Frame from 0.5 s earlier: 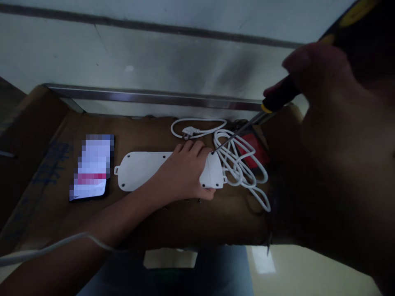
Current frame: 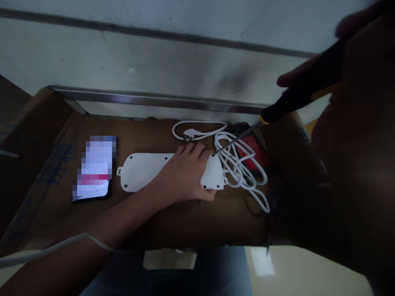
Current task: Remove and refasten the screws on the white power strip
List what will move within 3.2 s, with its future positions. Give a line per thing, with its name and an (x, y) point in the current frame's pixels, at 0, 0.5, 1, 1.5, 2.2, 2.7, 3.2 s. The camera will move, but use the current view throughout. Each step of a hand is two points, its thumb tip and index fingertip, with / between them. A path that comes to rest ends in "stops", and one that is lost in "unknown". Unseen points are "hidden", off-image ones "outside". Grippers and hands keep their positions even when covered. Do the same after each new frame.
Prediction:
black and yellow screwdriver: hidden (267, 80) (257, 80) (239, 73) (263, 67) (259, 73) (261, 80)
left hand: (211, 190)/(211, 154) (212, 191)/(211, 154) (206, 186)/(207, 151) stops

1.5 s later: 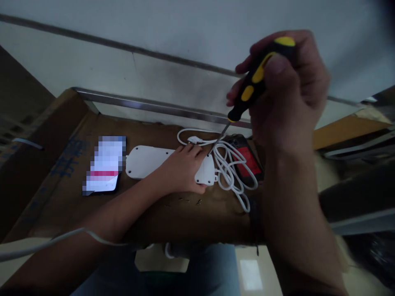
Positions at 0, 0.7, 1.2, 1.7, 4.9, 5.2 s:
black and yellow screwdriver: (242, 103) (258, 103) (255, 105) (257, 109) hidden hidden
right hand: (268, 61)/(264, 53) (249, 79)/(260, 48) (256, 60)/(262, 43) (332, 55)/(278, 57) unknown

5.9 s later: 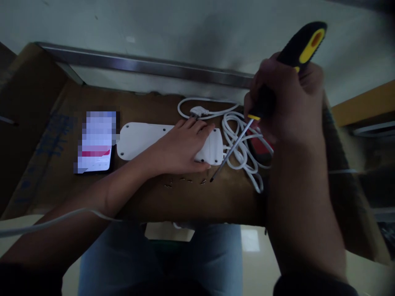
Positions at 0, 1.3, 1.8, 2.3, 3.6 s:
black and yellow screwdriver: (260, 107) (272, 98) (285, 93) (288, 92) (301, 88)
small metal screw: (203, 181) (206, 174) (209, 171) (207, 173) (217, 162)
left hand: (208, 164)/(216, 127) (200, 171)/(219, 152) (205, 182)/(210, 174) (205, 175)/(204, 177) (212, 167)/(218, 164)
right hand: (261, 63)/(265, 85) (286, 44)/(281, 78) (319, 31)/(292, 76) (334, 18)/(295, 70) (344, 25)/(314, 66)

